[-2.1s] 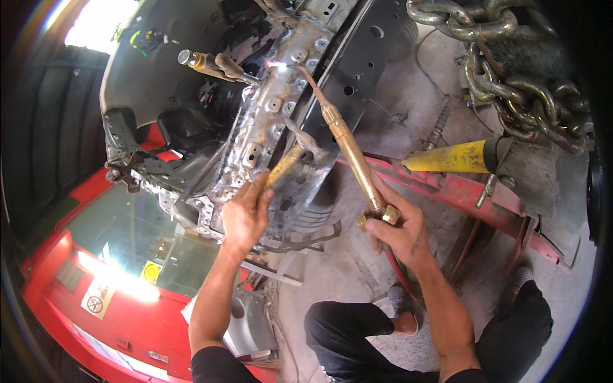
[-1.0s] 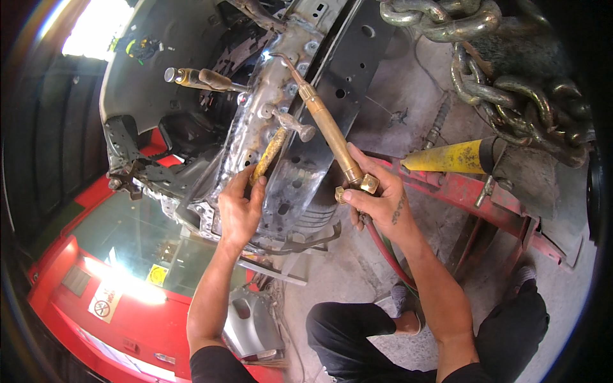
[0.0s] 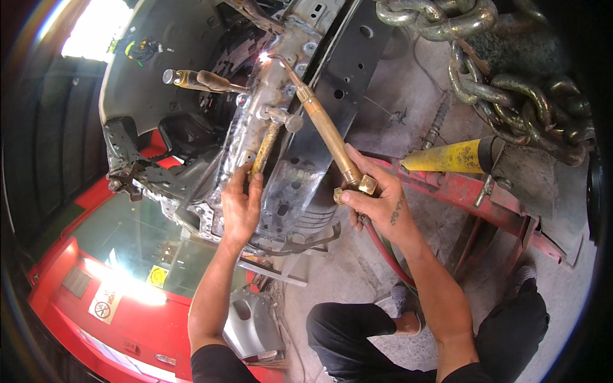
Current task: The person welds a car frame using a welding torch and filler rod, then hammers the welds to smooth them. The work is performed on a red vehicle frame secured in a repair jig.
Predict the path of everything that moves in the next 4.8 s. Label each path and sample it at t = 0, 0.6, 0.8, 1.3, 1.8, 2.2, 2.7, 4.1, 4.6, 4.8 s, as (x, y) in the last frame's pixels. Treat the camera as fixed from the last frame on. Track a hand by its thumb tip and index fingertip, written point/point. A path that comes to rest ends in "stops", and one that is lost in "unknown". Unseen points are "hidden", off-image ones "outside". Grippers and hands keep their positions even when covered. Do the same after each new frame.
brass gas welding torch: (326, 127) (326, 134) (325, 135) (328, 147) (327, 146) (326, 146) hidden (337, 140) (348, 131) (345, 132)
yellow-handled body hammer: (267, 143) (268, 143) (268, 143) (262, 143) (260, 142) (260, 141) (260, 140) (264, 135) (269, 130) (256, 119)
left hand: (260, 173)/(253, 166) (260, 173)/(252, 166) (260, 174)/(253, 166) (256, 172)/(248, 165) (253, 171)/(246, 164) (253, 171)/(246, 163) (251, 168)/(244, 161) (252, 163)/(245, 154) (251, 155)/(245, 145) (245, 147)/(238, 137)
right hand: (344, 197)/(347, 150) (345, 204)/(346, 155) (345, 204)/(347, 157) (350, 216)/(350, 167) stops

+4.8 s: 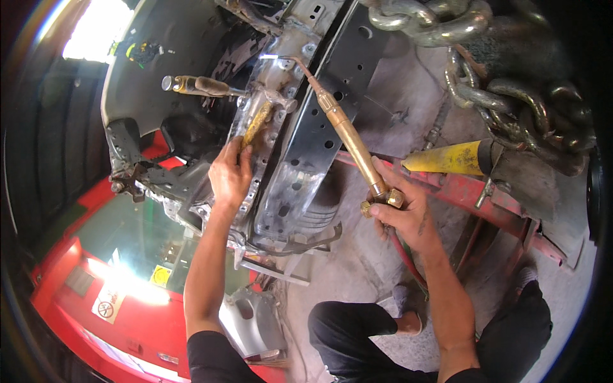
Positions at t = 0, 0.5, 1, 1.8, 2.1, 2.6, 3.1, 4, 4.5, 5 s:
brass gas welding torch: (346, 133) (349, 133) (348, 134) (349, 134) (336, 144) (327, 145) (327, 145) (328, 145) (328, 144) (352, 126)
yellow-handled body hammer: (258, 121) (263, 124) (272, 130) (249, 119) (273, 143) (274, 148) (269, 147) (264, 141) (260, 143) (264, 121)
left hand: (247, 148)/(240, 138) (252, 150)/(244, 141) (256, 154)/(250, 143) (243, 147)/(235, 137) (260, 169)/(253, 159) (262, 175)/(254, 168) (259, 175)/(251, 168) (253, 167)/(246, 164) (252, 167)/(245, 163) (257, 148)/(249, 141)
right hand: (372, 210)/(373, 163) (375, 210)/(375, 163) (376, 211)/(375, 164) (376, 212)/(377, 164) (362, 215)/(361, 167) (351, 212)/(350, 165) (352, 214)/(350, 167) (353, 215)/(352, 166) (355, 213)/(353, 166) (373, 204)/(377, 157)

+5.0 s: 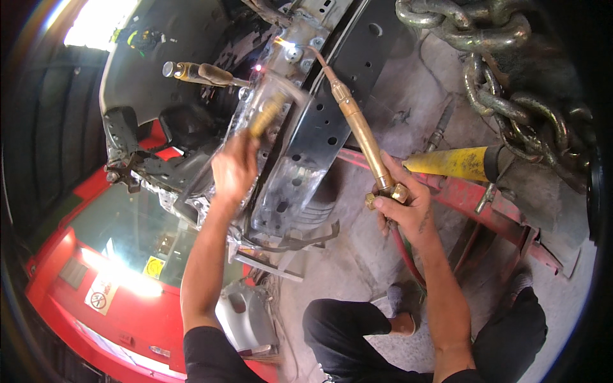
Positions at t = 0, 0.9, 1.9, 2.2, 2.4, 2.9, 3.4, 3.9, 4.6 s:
brass gas welding torch: (357, 124) (383, 115) (388, 116) (370, 124) (367, 125) (357, 128) (339, 123) stops
yellow-handled body hammer: (265, 115) (257, 108) (279, 114) (269, 119) (260, 118) (261, 117) (263, 112) (265, 129) (272, 126)
left hand: (257, 142)/(249, 134) (249, 136)/(241, 129) (262, 141)/(255, 130) (257, 145)/(250, 135) (250, 146)/(245, 139) (254, 144)/(248, 139) (254, 142)/(246, 143) (257, 153)/(249, 153) (261, 154)/(254, 150)
right hand: (375, 205)/(381, 158) (396, 202)/(402, 154) (401, 199)/(408, 153) (390, 210)/(395, 161) (388, 213)/(392, 163) (377, 211)/(382, 162) (359, 197)/(361, 149) (354, 193)/(357, 146) (355, 195)/(357, 146)

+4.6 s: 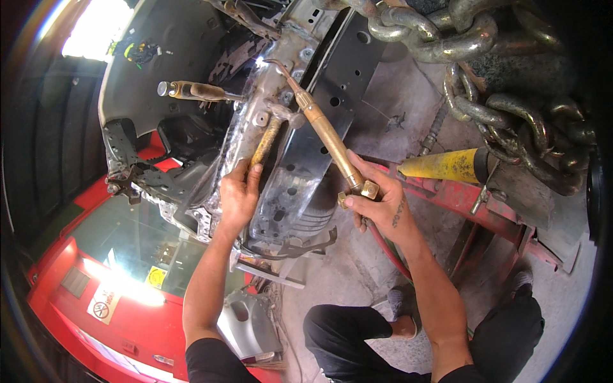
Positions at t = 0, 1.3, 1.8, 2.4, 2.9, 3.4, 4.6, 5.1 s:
brass gas welding torch: (327, 132) (325, 141) (325, 131) (348, 122) (374, 112) (377, 113) (369, 127) (366, 129)
yellow-handled body hammer: (266, 138) (256, 133) (259, 126) (278, 115) (281, 111) (264, 101) (264, 106) (274, 104)
left hand: (256, 165)/(250, 162) (247, 158)/(241, 157) (252, 151)/(244, 147) (266, 141)/(258, 135) (263, 132)/(256, 126) (255, 126)/(248, 123) (254, 131)/(246, 127) (263, 129)/(257, 126)
right hand: (347, 202)/(348, 155) (343, 210)/(345, 164) (344, 200)/(346, 153) (363, 200)/(369, 154) (386, 197)/(394, 150) (392, 195)/(397, 148) (389, 207)/(392, 161) (386, 210)/(389, 162)

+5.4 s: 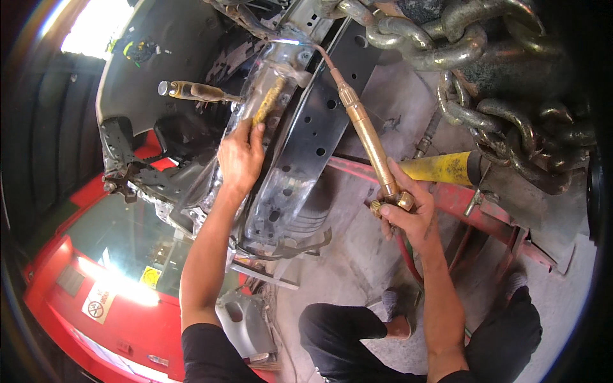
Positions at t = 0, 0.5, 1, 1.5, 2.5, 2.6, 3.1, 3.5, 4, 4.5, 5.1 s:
brass gas welding torch: (364, 126) (366, 125) (332, 143) (327, 154) (313, 195) (311, 197) (296, 198) stops
yellow-handled body hammer: (269, 99) (264, 96) (274, 175) (298, 252) (320, 295) (320, 295) (317, 294) (315, 293) stops
left hand: (261, 123)/(254, 122) (255, 122)/(249, 122) (266, 202)/(257, 198) (293, 268)/(286, 263) (314, 310)/(308, 308) (314, 309)/(308, 308) (312, 308)/(306, 307) stops
right hand: (383, 210)/(388, 162) (384, 211)/(387, 162) (357, 215)/(356, 167) (353, 225)/(351, 178) (348, 259)/(341, 216) (346, 261)/(339, 220) (324, 262)/(321, 222) stops

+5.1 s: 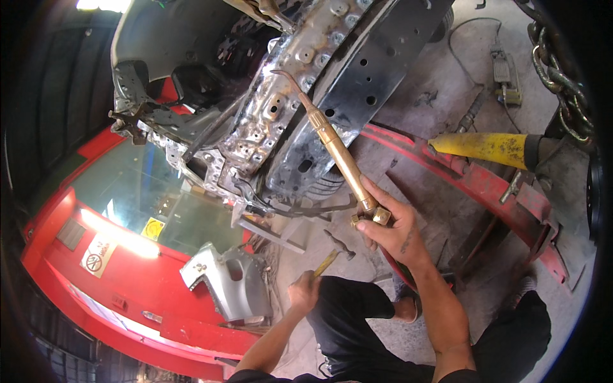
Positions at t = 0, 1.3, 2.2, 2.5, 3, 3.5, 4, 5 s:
brass gas welding torch: (336, 149) (398, 110) (409, 108) (401, 109) (385, 131) (390, 138) (411, 128) (411, 128)
yellow-handled body hammer: (326, 262) (277, 115) (279, 119) (266, 112) (261, 118) (215, 98) (216, 86) (215, 91)
left hand: (319, 277)/(313, 274) (263, 140)/(255, 128) (263, 145)/(256, 132) (254, 137)/(247, 127) (253, 141)/(255, 140) (206, 112)/(226, 120) (211, 106)/(207, 101) (211, 114)/(202, 107)
right hand: (363, 227)/(362, 179) (399, 206)/(411, 158) (409, 202)/(420, 153) (406, 203)/(415, 154) (397, 219)/(403, 171) (419, 219)/(416, 172) (443, 214)/(440, 165) (440, 212)/(439, 163)

